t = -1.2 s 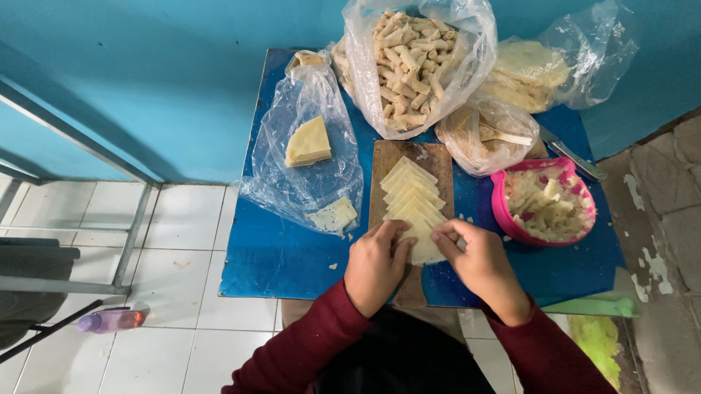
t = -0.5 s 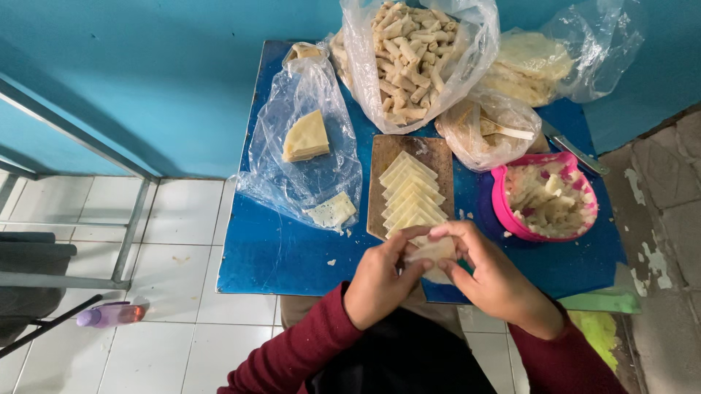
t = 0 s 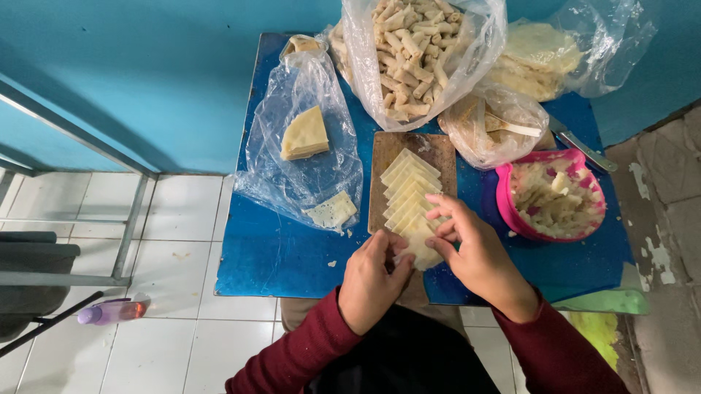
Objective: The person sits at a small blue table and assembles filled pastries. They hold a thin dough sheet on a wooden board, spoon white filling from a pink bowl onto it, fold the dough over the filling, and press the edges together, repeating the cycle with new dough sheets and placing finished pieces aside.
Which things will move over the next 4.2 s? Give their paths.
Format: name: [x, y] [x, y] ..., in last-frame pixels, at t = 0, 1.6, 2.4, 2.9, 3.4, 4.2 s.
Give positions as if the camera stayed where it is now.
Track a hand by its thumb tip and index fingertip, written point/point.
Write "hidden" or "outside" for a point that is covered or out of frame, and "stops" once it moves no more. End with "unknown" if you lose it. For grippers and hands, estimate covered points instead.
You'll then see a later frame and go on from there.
left hand: [411, 258]/[398, 248] [476, 381]/[511, 379] [382, 259]/[395, 246] [469, 379]/[496, 377] outside [406, 231]/[396, 192]
right hand: [428, 240]/[430, 197] [554, 254]/[570, 234] [582, 245]/[584, 237] [528, 252]/[520, 235] [475, 238]/[462, 228] [466, 237]/[444, 227]

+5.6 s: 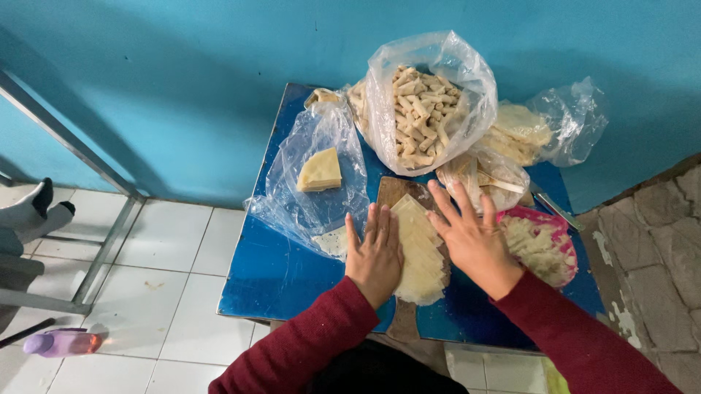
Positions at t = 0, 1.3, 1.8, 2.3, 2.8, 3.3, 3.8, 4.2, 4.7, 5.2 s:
right hand: [453, 230]/[432, 212] [523, 269]/[522, 244] [533, 298]/[538, 288] [460, 248]/[426, 229] [446, 225]/[407, 211] [429, 213]/[403, 194] [449, 245]/[413, 234] [445, 252]/[407, 235] [443, 237]/[407, 219] [435, 216]/[406, 194]

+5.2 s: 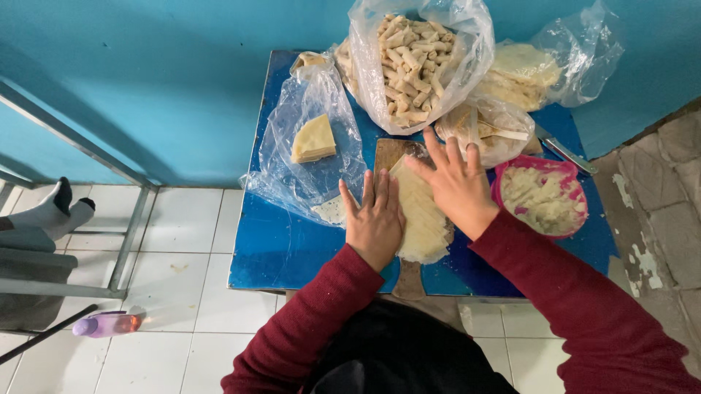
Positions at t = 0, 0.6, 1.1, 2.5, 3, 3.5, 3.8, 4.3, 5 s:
small white plastic spoon: [505, 132] [505, 132] [505, 132] [500, 121] [524, 128] [459, 223] [448, 231] [506, 158] [500, 138]
left hand: [398, 207]/[390, 177] [405, 226]/[396, 193] [403, 228]/[396, 195] [411, 216]/[402, 189] [407, 235]/[400, 223] [413, 242]/[398, 238] [412, 240]/[406, 230] [413, 240]/[410, 237] [418, 243]/[428, 224]
right hand: [435, 170]/[404, 151] [420, 278]/[411, 228] [453, 241]/[429, 216] [486, 109]/[488, 104] [543, 119]/[537, 118] [490, 219]/[480, 216] [478, 247]/[470, 236] [523, 182]/[517, 172] [448, 248]/[454, 242]

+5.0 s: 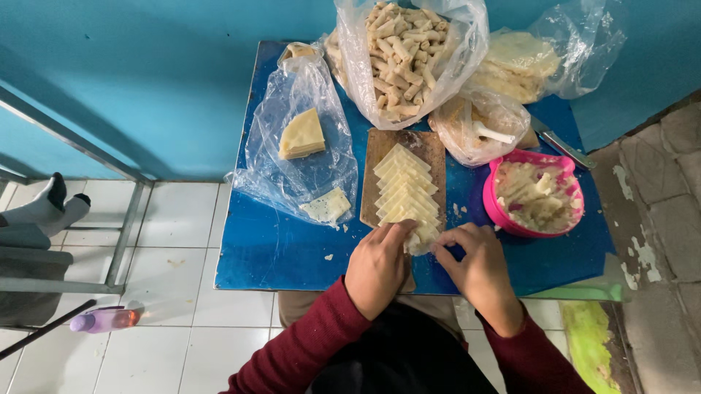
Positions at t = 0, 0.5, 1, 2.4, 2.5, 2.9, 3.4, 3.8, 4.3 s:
thin wedge-shaped dough sheet: [422, 238] [420, 237] [416, 235] [412, 218] [412, 216] [411, 211] [414, 184] hidden hidden
left hand: [402, 243]/[412, 224] [405, 248]/[415, 232] [411, 242]/[404, 233] [400, 227]/[404, 223] [402, 225]/[402, 219] [397, 222]/[406, 210] [393, 225]/[389, 215] stops
right hand: [435, 247]/[441, 241] [431, 241]/[425, 232] [423, 237]/[425, 233] [423, 222]/[419, 218] [422, 223]/[419, 217] [424, 219]/[417, 210] [414, 195]/[411, 185] [441, 92]/[440, 62] [489, 117]/[492, 111]

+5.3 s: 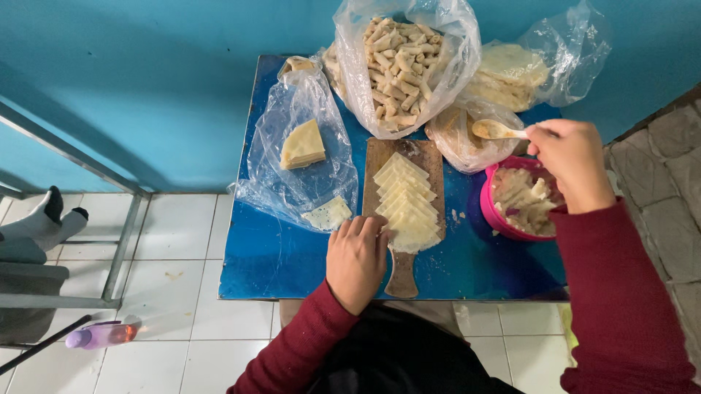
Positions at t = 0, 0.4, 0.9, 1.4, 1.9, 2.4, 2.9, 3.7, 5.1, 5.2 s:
small white plastic spoon: [503, 131] [452, 207] [434, 227] [436, 224] [436, 226] [492, 133] stops
left hand: [386, 232]/[382, 227] [396, 239]/[384, 235] [400, 235]/[392, 232] [400, 237]/[396, 223] [401, 237]/[398, 220] [416, 236]/[418, 218] [411, 235]/[413, 215] [411, 247]/[418, 231] [407, 223]/[401, 220] [405, 222]/[399, 219]
right hand: [528, 128]/[525, 140] [488, 207]/[480, 207] [466, 237]/[461, 228] [468, 238]/[464, 229] [471, 232]/[467, 226] [504, 136]/[509, 123] [435, 234]/[445, 228] [437, 235]/[437, 224] [420, 227]/[427, 218] [421, 226]/[426, 214]

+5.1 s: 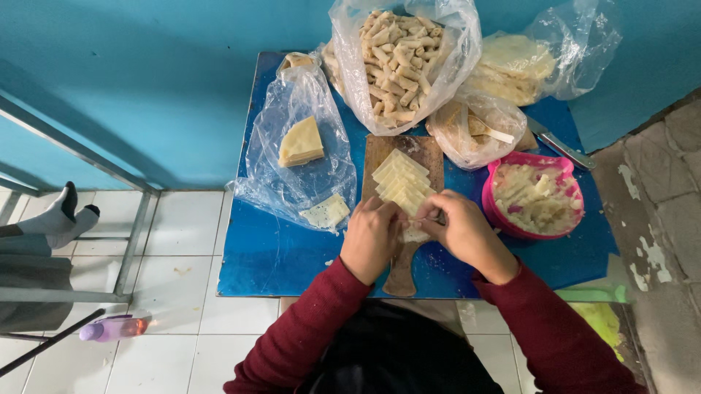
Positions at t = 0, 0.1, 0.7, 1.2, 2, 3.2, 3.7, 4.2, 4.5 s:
small white plastic spoon: [491, 132] [491, 132] [491, 132] [491, 132] [491, 132] [491, 132] [493, 135] [484, 119] [489, 126]
thin wedge-shaped dough sheet: [412, 223] [411, 223] [414, 217] [413, 216] [409, 206] hidden hidden hidden hidden
left hand: [402, 221]/[396, 218] [400, 220]/[393, 217] [399, 229]/[402, 224] [396, 234]/[401, 222] [396, 220]/[400, 197] [319, 211]/[317, 205] [325, 208]/[322, 204] [330, 204]/[323, 200] [360, 204]/[353, 190]
right hand: [416, 225]/[423, 216] [416, 224]/[421, 212] [424, 220]/[417, 217] [417, 218]/[419, 210] [423, 217]/[410, 204] [390, 169]/[387, 146] [498, 142]/[510, 135] [492, 113]/[492, 115] [505, 111]/[501, 113]

